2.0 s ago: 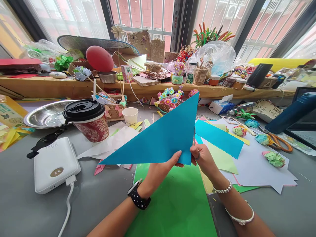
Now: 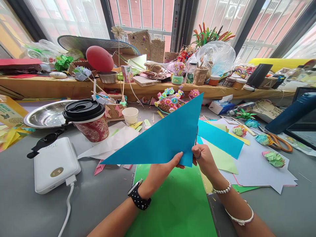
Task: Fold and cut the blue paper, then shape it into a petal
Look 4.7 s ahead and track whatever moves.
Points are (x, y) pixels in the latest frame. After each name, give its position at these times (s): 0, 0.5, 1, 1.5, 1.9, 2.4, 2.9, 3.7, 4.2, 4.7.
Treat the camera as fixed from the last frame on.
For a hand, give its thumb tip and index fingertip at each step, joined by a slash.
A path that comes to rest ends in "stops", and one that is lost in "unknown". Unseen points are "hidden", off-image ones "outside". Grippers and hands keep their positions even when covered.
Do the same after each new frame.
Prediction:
blue square paper with diagonal crease: (168, 138) (168, 137) (163, 132) (163, 134) (170, 133) (173, 136) (178, 139) (162, 134) (157, 141) (153, 139)
small silver scissors: (197, 140) (197, 140) (198, 138) (205, 139) (204, 137) (203, 138) (206, 137) (207, 138) (207, 138) (204, 138)
left hand: (183, 155)/(185, 158) (184, 155)/(185, 156) (174, 148)/(177, 152) (177, 149)/(179, 157) (161, 136)/(158, 134) (163, 151)/(157, 125) (169, 163)/(164, 128) (143, 131)/(145, 131) (133, 127)/(135, 125) (129, 127)/(131, 125)
right hand: (193, 146)/(196, 161) (194, 147)/(196, 161) (196, 144)/(190, 160) (191, 140)/(188, 148) (191, 138)/(193, 144) (188, 139)/(189, 140) (197, 135)/(201, 147) (193, 137)/(194, 142) (190, 139)/(191, 144) (188, 140)/(187, 141)

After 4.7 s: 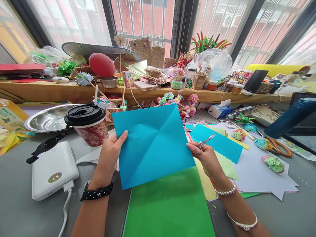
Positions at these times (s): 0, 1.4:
small silver scissors: (203, 143) (187, 155)
right hand: (188, 145)/(186, 145) (182, 157)/(187, 179)

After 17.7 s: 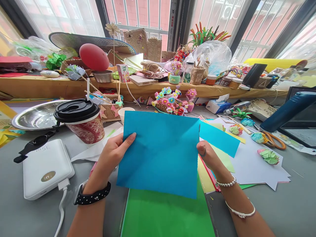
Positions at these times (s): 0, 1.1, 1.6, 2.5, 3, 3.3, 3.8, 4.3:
right hand: (200, 144)/(204, 151) (197, 142)/(202, 151) (194, 141)/(200, 154) (192, 141)/(199, 155) (191, 141)/(199, 156) (191, 140)/(199, 155) (191, 141)/(200, 154) (191, 140)/(198, 157)

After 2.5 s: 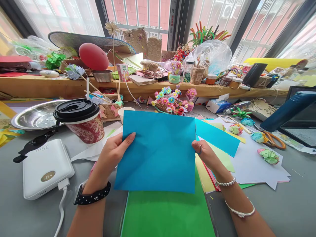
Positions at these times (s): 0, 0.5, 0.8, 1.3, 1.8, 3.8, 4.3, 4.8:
blue square paper with diagonal crease: (157, 151) (157, 151) (157, 151) (157, 151) (158, 151) (130, 119) (143, 128) (169, 152)
left hand: (139, 136)/(136, 143) (139, 135)/(137, 141) (138, 136)/(136, 142) (138, 135)/(136, 141) (138, 135)/(133, 143) (103, 127)/(100, 141) (120, 127)/(119, 131) (149, 135)/(151, 137)
right hand: (192, 141)/(199, 155) (191, 140)/(199, 155) (191, 140)/(199, 155) (191, 140)/(200, 154) (190, 140)/(198, 157) (176, 160)/(169, 156) (182, 143)/(175, 143) (189, 139)/(185, 139)

